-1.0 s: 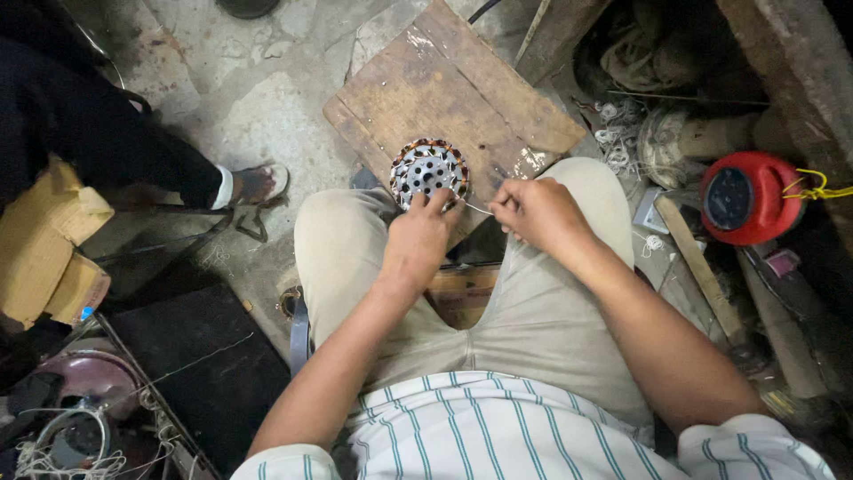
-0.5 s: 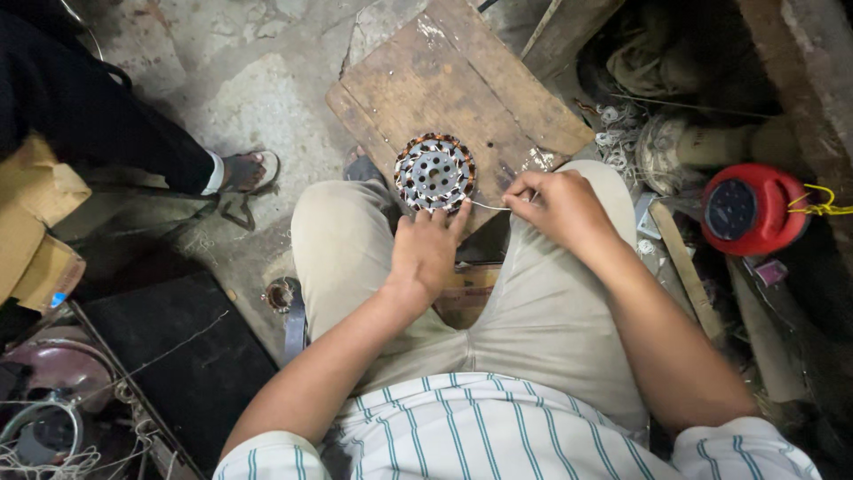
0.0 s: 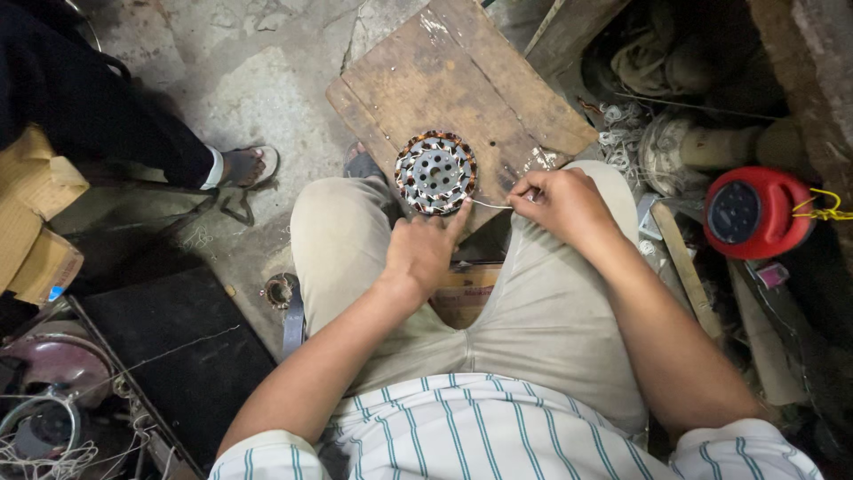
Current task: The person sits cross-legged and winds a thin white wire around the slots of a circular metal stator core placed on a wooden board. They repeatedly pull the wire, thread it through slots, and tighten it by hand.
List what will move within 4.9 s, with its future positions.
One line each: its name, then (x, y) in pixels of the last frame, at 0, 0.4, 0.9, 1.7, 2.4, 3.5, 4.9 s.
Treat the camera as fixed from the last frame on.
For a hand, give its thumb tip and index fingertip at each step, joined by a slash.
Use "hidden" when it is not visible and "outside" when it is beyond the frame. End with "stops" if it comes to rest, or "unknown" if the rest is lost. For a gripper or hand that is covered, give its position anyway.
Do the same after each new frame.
thin white wire: (490, 205) (488, 206) (482, 205) (485, 205) (477, 206) (481, 205) (472, 194)
left hand: (449, 247)/(467, 200) (436, 247)/(463, 200) (438, 246)/(466, 200) (442, 247)/(466, 199) (441, 248)/(465, 198) (442, 251)/(467, 200) (433, 175)/(431, 170)
right hand: (514, 203)/(518, 195) (512, 204)/(516, 196) (499, 205)/(504, 197) (502, 204)/(506, 196) (505, 217)/(506, 210) (502, 203)/(508, 200) (488, 201)/(494, 196)

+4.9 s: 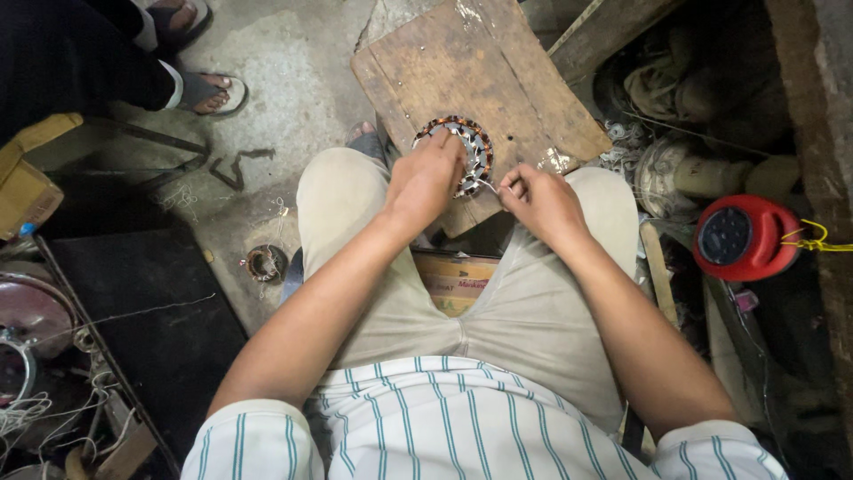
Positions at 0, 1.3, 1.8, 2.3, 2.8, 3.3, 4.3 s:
thin white wire: (488, 185) hidden (528, 177) (506, 181) (502, 175) stops
left hand: (458, 160)/(455, 155) (361, 2)/(368, 8) (471, 161)/(476, 139) (452, 191)/(478, 177) (455, 177)/(465, 172) stops
right hand: (503, 194)/(509, 190) (458, 111)/(430, 86) (608, 119)/(595, 124) (523, 201)/(528, 194) (518, 204)/(525, 197) (512, 202)/(520, 194) (506, 201)/(506, 195)

